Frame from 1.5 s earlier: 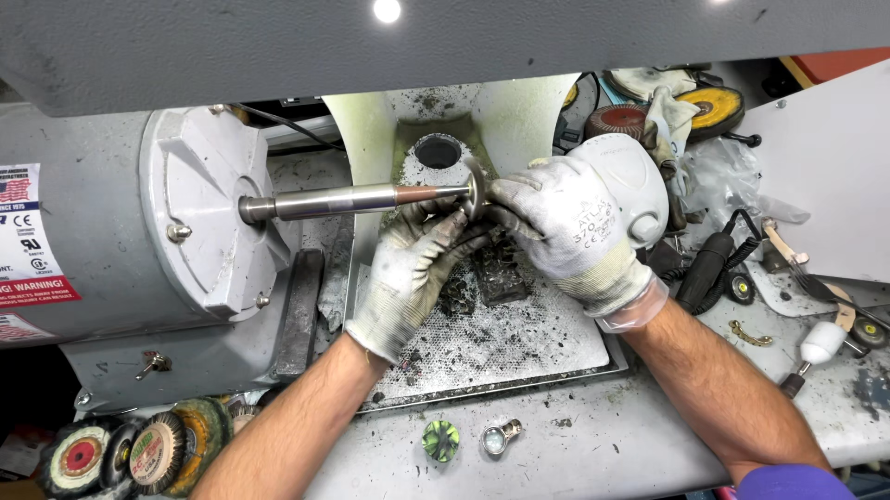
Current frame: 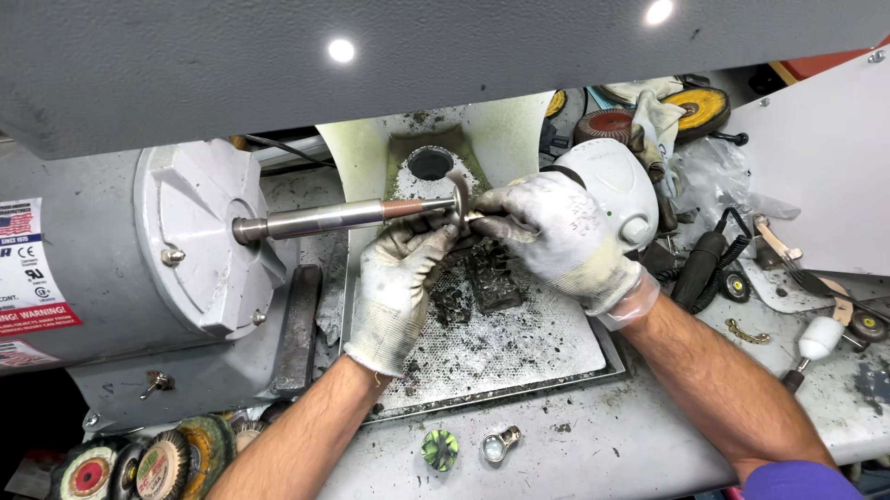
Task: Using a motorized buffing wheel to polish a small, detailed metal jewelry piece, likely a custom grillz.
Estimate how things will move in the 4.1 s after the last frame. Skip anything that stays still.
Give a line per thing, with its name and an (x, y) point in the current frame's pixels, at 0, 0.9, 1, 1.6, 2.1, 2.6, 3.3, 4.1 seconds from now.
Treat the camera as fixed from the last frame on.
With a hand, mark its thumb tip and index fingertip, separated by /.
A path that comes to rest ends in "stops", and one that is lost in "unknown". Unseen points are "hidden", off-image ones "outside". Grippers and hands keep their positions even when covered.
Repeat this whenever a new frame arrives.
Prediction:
small gold grillz: (466, 219) (467, 219) (468, 220) (467, 221) (465, 221) (463, 221) (490, 257) (464, 226)
left hand: (419, 224)/(440, 218) (429, 233)/(437, 219) (425, 233)/(436, 219) (405, 226)/(432, 213) (413, 235)/(442, 216) (422, 236)/(441, 213) (476, 264)/(466, 250) (456, 236)/(442, 229)
right hand: (475, 223)/(478, 203) (473, 221)/(475, 204) (475, 223)/(477, 204) (482, 226)/(481, 211) (479, 223)/(478, 205) (471, 225)/(472, 207) (495, 265)/(488, 241) (472, 231)/(473, 215)

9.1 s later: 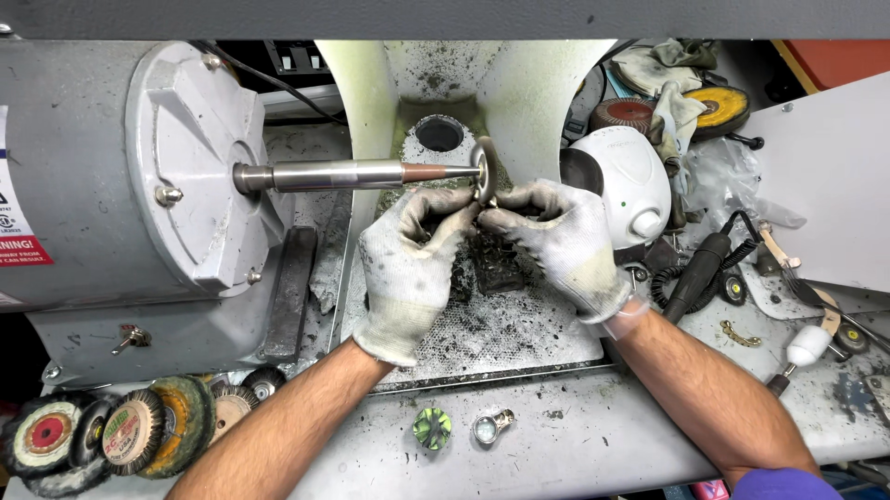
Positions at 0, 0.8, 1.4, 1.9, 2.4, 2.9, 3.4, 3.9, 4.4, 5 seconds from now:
right hand: (488, 208)/(498, 189) (484, 206)/(492, 187) (480, 206)/(488, 185) (485, 222)/(497, 203) (497, 216)/(502, 198) (492, 200)/(492, 179) (501, 197)/(496, 180) stops

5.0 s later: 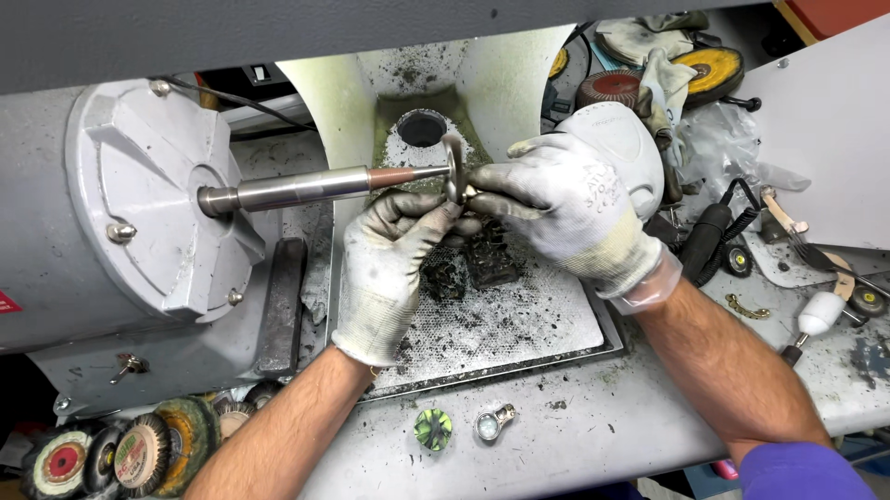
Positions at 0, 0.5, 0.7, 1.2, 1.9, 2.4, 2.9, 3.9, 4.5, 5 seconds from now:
small gold grillz: (464, 194) (476, 225) (477, 229) (473, 206) (473, 203) stops
left hand: (456, 207)/(444, 200) (462, 242)/(451, 227) (457, 241)/(453, 228) (454, 218)/(457, 219) (456, 207)/(453, 202) stops
right hand: (482, 196)/(475, 177) (486, 235)/(480, 210) (485, 242)/(474, 213) (473, 219)/(485, 196) (467, 213)/(472, 196) (475, 210)/(480, 195) (470, 214)/(477, 197) (471, 211)/(474, 194) (477, 211)/(483, 196) (476, 205)/(483, 192)

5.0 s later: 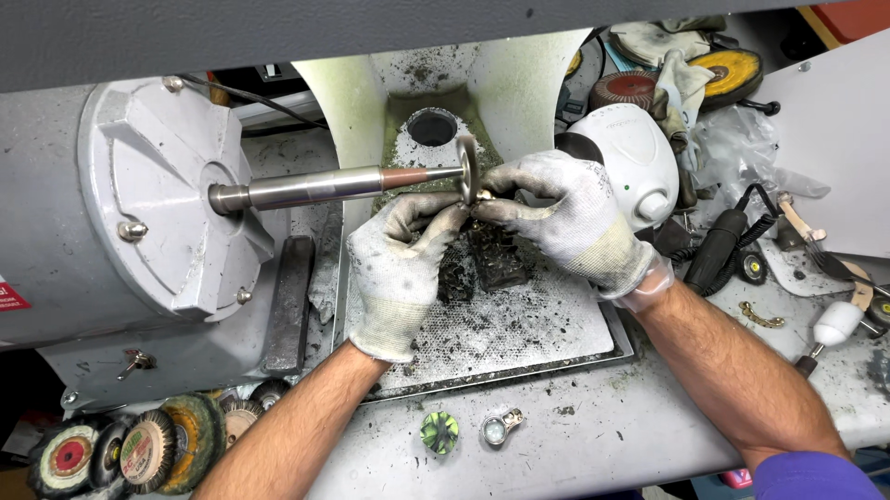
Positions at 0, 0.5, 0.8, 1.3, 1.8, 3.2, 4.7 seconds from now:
small gold grillz: (480, 196) (481, 194) (484, 195) (479, 193) (506, 229) (476, 213) (476, 212)
left hand: (465, 204)/(462, 201) (471, 210)/(466, 206) (467, 213)/(470, 216) (462, 210)/(468, 206) (478, 242)/(480, 226) (462, 206)/(459, 209) (462, 199)/(457, 203)
right hand: (479, 204)/(487, 191) (477, 205)/(481, 191) (484, 214)/(483, 187) (472, 203)/(474, 186) (510, 251)/(505, 215) (474, 221)/(484, 206) (477, 220)/(484, 206)

